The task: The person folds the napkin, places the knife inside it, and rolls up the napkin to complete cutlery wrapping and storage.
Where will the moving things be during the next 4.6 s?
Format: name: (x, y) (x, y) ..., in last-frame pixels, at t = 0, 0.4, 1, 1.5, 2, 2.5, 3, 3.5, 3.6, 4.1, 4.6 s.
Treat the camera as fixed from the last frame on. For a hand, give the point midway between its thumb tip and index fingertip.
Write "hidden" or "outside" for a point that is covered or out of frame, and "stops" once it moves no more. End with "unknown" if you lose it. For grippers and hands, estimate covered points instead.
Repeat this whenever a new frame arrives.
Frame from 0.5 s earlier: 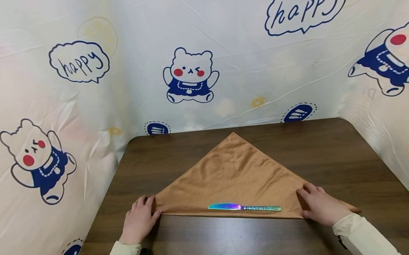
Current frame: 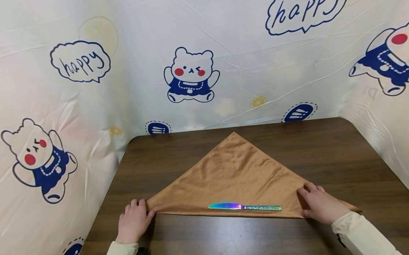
left hand: (143, 209) (141, 210) (140, 212) (144, 213) (148, 212) (161, 207) (172, 206) (182, 206) (184, 206) (191, 206) (199, 207)

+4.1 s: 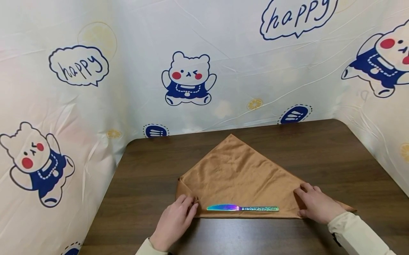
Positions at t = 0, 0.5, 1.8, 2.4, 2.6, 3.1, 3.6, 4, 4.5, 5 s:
brown cloth napkin: (237, 183) (238, 184) (240, 184) (241, 184) (242, 184) (243, 184) (244, 184) (245, 184) stops
left hand: (189, 208) (197, 208) (220, 208) (229, 208) (233, 208) (241, 210) (246, 209) (252, 210) (260, 211) (263, 215)

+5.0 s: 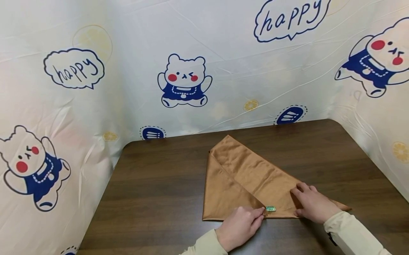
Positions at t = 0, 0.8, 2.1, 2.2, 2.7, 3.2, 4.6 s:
left hand: (260, 215) (241, 220) (220, 217) (219, 218) (216, 222) (211, 226) (208, 226)
right hand: (287, 204) (287, 205) (287, 204) (287, 204) (286, 204) (289, 204) (323, 205)

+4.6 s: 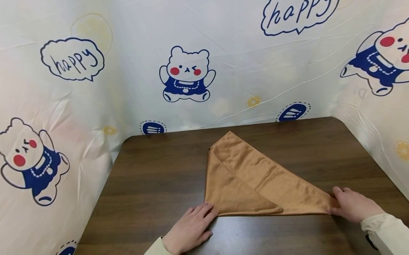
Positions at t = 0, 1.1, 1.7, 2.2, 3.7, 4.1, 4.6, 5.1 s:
brown cloth napkin: (246, 181) (245, 181) (244, 180) (243, 181) (238, 179) stops
right hand: (325, 203) (335, 207) (329, 201) (303, 191) (263, 179) (242, 184) (223, 196) (215, 205)

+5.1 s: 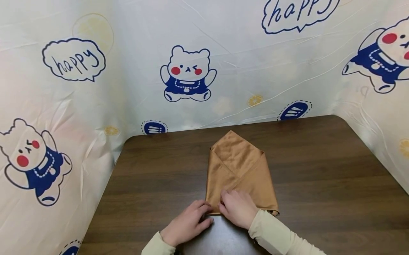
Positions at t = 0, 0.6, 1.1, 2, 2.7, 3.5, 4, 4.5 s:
left hand: (207, 216) (211, 208) (209, 208) (207, 210) (203, 211) (206, 214) (208, 216) unknown
right hand: (216, 204) (218, 215) (258, 211) (265, 210) (265, 212) (261, 211) (263, 213) (265, 212)

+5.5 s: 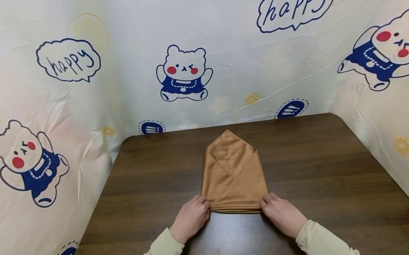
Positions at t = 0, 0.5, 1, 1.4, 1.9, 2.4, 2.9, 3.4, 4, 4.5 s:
left hand: (201, 210) (200, 211) (200, 210) (200, 205) (200, 204) (200, 206) (200, 205) (199, 207) (199, 200) (197, 203)
right hand: (261, 209) (262, 206) (262, 206) (261, 205) (261, 204) (261, 204) (260, 203) (261, 205) (259, 198) (257, 198)

